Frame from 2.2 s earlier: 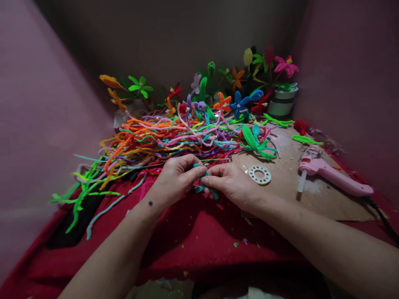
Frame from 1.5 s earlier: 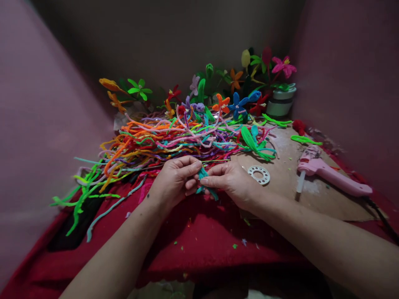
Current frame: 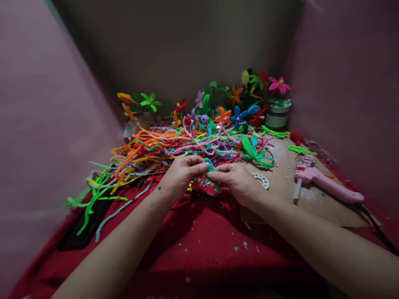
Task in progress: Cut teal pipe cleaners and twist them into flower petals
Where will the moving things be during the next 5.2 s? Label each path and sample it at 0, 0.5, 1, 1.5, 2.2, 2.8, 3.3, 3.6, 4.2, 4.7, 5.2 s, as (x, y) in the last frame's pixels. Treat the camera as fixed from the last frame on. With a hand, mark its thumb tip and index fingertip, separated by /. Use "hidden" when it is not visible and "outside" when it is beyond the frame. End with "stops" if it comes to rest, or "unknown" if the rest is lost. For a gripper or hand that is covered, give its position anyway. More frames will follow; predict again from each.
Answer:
teal pipe cleaner petal: (211, 171) (208, 173) (215, 163) (220, 156) (224, 155) (222, 158) (223, 158) (223, 156) (219, 164) stops
left hand: (211, 164)/(207, 169) (212, 165)/(206, 171) (218, 176)/(213, 175) (207, 161)/(205, 167) (225, 172)/(224, 176) (226, 180)/(223, 181) (227, 180)/(220, 187) (223, 172)/(217, 175) (220, 176)/(217, 173) (218, 170)/(214, 174) (219, 171)/(214, 179)
right hand: (208, 173)/(212, 181) (208, 176)/(211, 181) (212, 167)/(217, 173) (217, 158)/(223, 166) (219, 158)/(224, 166) (217, 159)/(224, 168) (217, 160)/(225, 169) (218, 160)/(224, 168) (220, 157)/(220, 164) (217, 166)/(221, 170) (217, 164)/(216, 169)

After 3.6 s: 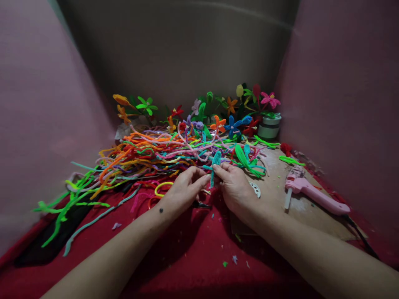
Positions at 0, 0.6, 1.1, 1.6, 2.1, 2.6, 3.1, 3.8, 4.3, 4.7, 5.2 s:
teal pipe cleaner petal: (216, 163) (211, 171) (213, 168) (212, 170) (209, 175) (209, 169) (212, 169) (215, 172) (215, 173) (216, 171) (216, 168)
left hand: (215, 179)/(209, 182) (212, 182)/(209, 180) (210, 177)/(206, 181) (211, 178)/(205, 186) (209, 180)/(203, 188) (209, 176)/(204, 183) (209, 176)/(205, 180) (209, 176)/(209, 181) (207, 186)/(206, 190) (208, 180)/(209, 181) (209, 182)/(212, 195)
right hand: (210, 166)/(216, 175) (213, 164)/(213, 170) (209, 173)/(213, 177) (209, 170)/(208, 175) (210, 168)/(208, 175) (206, 172)/(207, 174) (207, 172)/(209, 177) (208, 173)/(210, 178) (208, 178)/(209, 183) (208, 172)/(212, 179) (207, 171)/(211, 178)

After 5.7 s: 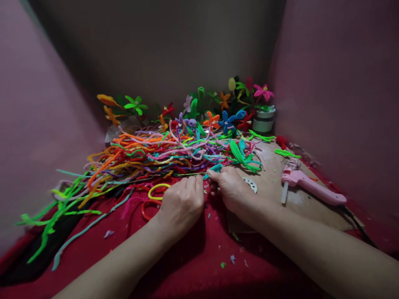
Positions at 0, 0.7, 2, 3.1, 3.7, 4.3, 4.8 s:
teal pipe cleaner petal: (214, 169) (216, 142) (241, 138) stops
long teal pipe cleaner: hidden hidden hidden hidden (211, 126) (208, 141) (185, 127)
green pipe cleaner leaves: (242, 157) (242, 157) (242, 157) (228, 154) hidden hidden hidden
left hand: (196, 185)/(199, 180) (205, 158)/(203, 164) (195, 162)/(201, 157) (198, 163)/(197, 147) (212, 151)/(214, 144) (222, 147)/(217, 157) (203, 136)/(202, 141)
right hand: (205, 170)/(212, 176) (201, 170)/(205, 189) (203, 176)/(194, 177) (215, 125)/(221, 128) (216, 135)/(219, 138) (225, 152)/(219, 151) (227, 160)/(225, 164)

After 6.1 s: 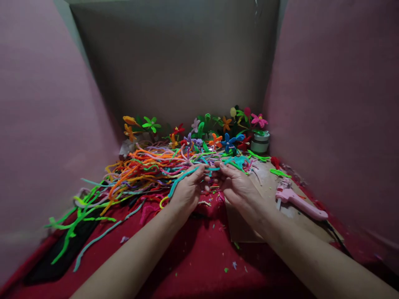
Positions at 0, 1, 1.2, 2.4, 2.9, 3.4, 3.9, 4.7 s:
long teal pipe cleaner: (195, 170) (209, 185) (210, 186) (211, 177) (213, 172) (221, 168) (222, 173) (205, 167)
left hand: (206, 166)/(208, 167) (180, 164)/(181, 163) (181, 165)/(183, 163) (177, 160)/(182, 162) (172, 162)/(176, 169) (169, 158)/(176, 167) (179, 162)/(179, 174) (177, 162)/(184, 158)
right hand: (218, 165)/(219, 163) (240, 167)/(240, 165) (241, 167)/(240, 165) (254, 157)/(253, 157) (265, 157)/(266, 156) (285, 146)/(286, 145) (280, 148)/(286, 152) (257, 156)/(258, 155)

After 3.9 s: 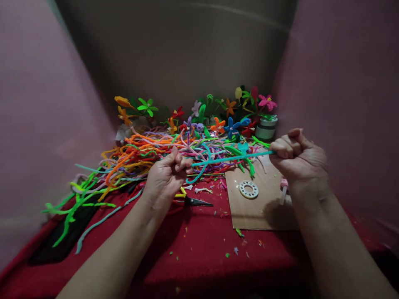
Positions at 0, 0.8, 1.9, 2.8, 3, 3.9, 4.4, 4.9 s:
long teal pipe cleaner: (224, 159) (205, 153) (226, 170) (205, 167) (205, 166) (201, 165) (201, 165) (192, 173)
left hand: (176, 148)/(176, 161) (175, 148)/(182, 144) (180, 152)/(187, 149) (206, 163)/(204, 166) (207, 165)/(207, 164) (207, 163)/(203, 165) (207, 163)/(202, 167) (194, 156)/(191, 160)
right hand: (292, 132)/(300, 136) (263, 142)/(265, 140) (212, 163)/(210, 156) (209, 177)/(210, 181) (212, 179)/(209, 186) (201, 180)/(202, 186) (201, 187)/(203, 193) (199, 197)/(207, 203)

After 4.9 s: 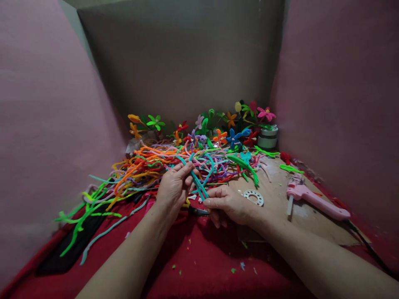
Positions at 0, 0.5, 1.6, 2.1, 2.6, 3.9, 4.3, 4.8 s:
long teal pipe cleaner: (196, 180) (193, 183) (202, 170) (203, 170) (204, 171) (204, 174) (205, 174) (208, 170)
left hand: (197, 164)/(194, 168) (188, 163)/(183, 166) (213, 179)/(206, 184) (213, 178)/(209, 182) (214, 178)/(208, 181) (214, 178)/(205, 186) (215, 179)/(205, 187) (213, 183)/(213, 185)
right hand: (202, 204)/(210, 211) (203, 209)/(213, 216) (211, 185)/(205, 195) (209, 184)/(206, 193) (212, 184)/(208, 192) (209, 188)/(210, 191) (209, 187)/(210, 192) (210, 186)/(213, 191)

